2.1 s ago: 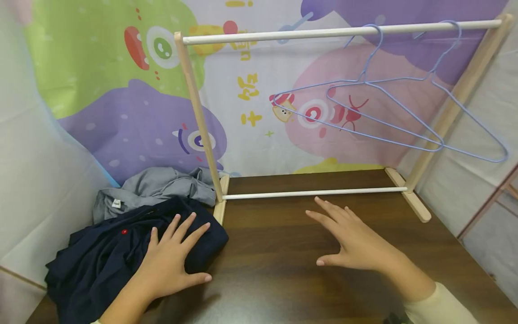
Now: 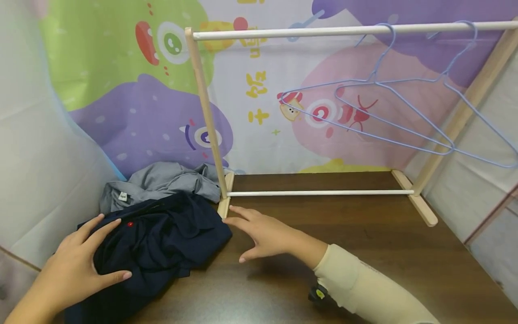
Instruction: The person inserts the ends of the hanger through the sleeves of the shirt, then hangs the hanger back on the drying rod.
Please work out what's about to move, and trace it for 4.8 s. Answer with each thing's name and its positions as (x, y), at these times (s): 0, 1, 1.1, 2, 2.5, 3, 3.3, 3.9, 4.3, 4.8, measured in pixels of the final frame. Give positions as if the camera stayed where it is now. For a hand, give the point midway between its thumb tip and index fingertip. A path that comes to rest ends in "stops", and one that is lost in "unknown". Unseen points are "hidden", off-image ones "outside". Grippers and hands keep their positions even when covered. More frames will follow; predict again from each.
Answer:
navy blue shirt: (139, 248) (139, 248) (139, 248) (137, 250) (139, 250) (147, 248) (148, 248) (160, 248) (177, 246) (199, 238)
left hand: (133, 242) (91, 245) (89, 246) (114, 256) (114, 259) (119, 252) (119, 248) (126, 248) (140, 241) (163, 234)
right hand: (231, 236) (198, 222) (197, 221) (188, 220) (187, 223) (191, 223) (193, 222) (204, 221) (220, 217) (243, 210)

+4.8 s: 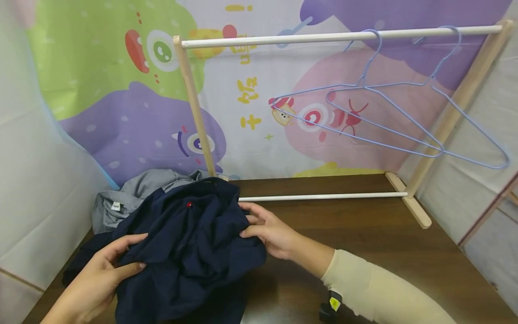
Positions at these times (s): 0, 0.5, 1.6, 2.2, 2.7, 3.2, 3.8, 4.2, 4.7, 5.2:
navy blue shirt: (188, 248) (217, 241) (273, 218) (281, 221) (278, 226) (278, 233) stops
left hand: (154, 243) (185, 235) (239, 212) (245, 213) (238, 218) (241, 225) (232, 209) (245, 203) (247, 211) (246, 208)
right hand: (236, 217) (263, 212) (317, 190) (328, 193) (323, 202) (324, 211) (334, 205) (331, 206) (328, 210) (336, 203)

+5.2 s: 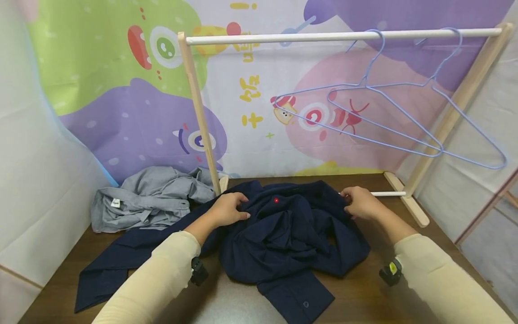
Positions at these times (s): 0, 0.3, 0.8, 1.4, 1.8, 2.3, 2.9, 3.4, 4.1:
left hand: (247, 206) (238, 199) (227, 179) (212, 158) (209, 182) (214, 190) (216, 191) (215, 183) (216, 178)
right hand: (336, 202) (341, 196) (349, 175) (340, 168) (332, 196) (336, 198) (364, 178) (411, 149) (453, 124)

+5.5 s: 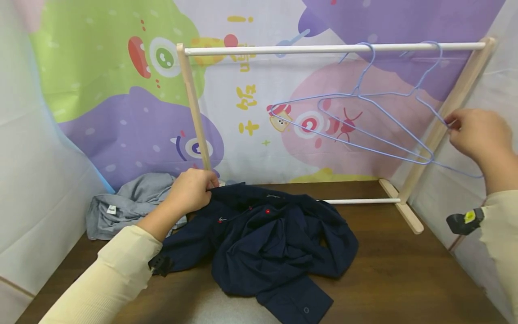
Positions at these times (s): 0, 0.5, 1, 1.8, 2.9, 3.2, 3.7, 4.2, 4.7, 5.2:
light blue wire hanger: (406, 124) (419, 117) (426, 125) (418, 155) (419, 187) (425, 193) (420, 198) (403, 204) (384, 200) (367, 200)
right hand: (441, 128) (449, 121) (454, 132) (445, 160) (441, 199) (448, 204) (446, 212) (430, 214) (412, 206) (395, 203)

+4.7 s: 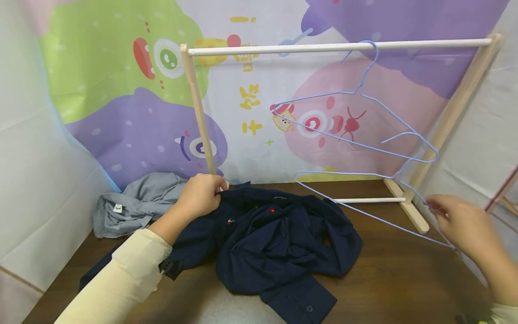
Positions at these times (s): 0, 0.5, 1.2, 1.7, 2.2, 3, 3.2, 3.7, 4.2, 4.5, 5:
light blue wire hanger: (388, 199) (371, 199) (327, 196) (298, 197) (279, 196) (274, 192) (273, 192) (272, 192) (270, 188) (269, 188) (269, 183)
left hand: (221, 191) (220, 187) (226, 179) (239, 176) (252, 186) (250, 176) (253, 176) (253, 176) (249, 175) (248, 175) (248, 170)
right hand: (417, 205) (399, 202) (364, 192) (338, 199) (313, 200) (311, 191) (311, 192) (311, 186) (343, 184) (349, 193) (329, 209)

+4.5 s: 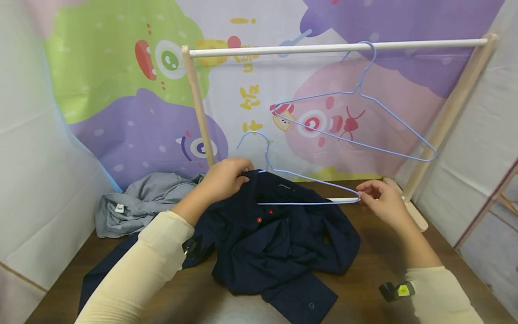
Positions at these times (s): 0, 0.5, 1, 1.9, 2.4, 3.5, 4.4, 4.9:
light blue wire hanger: (270, 187) (270, 182) (266, 179) (269, 190) (268, 184) (274, 182) (279, 182) (283, 184)
right hand: (349, 191) (329, 207) (345, 188) (342, 184) (317, 207) (312, 173) (321, 175) (327, 181)

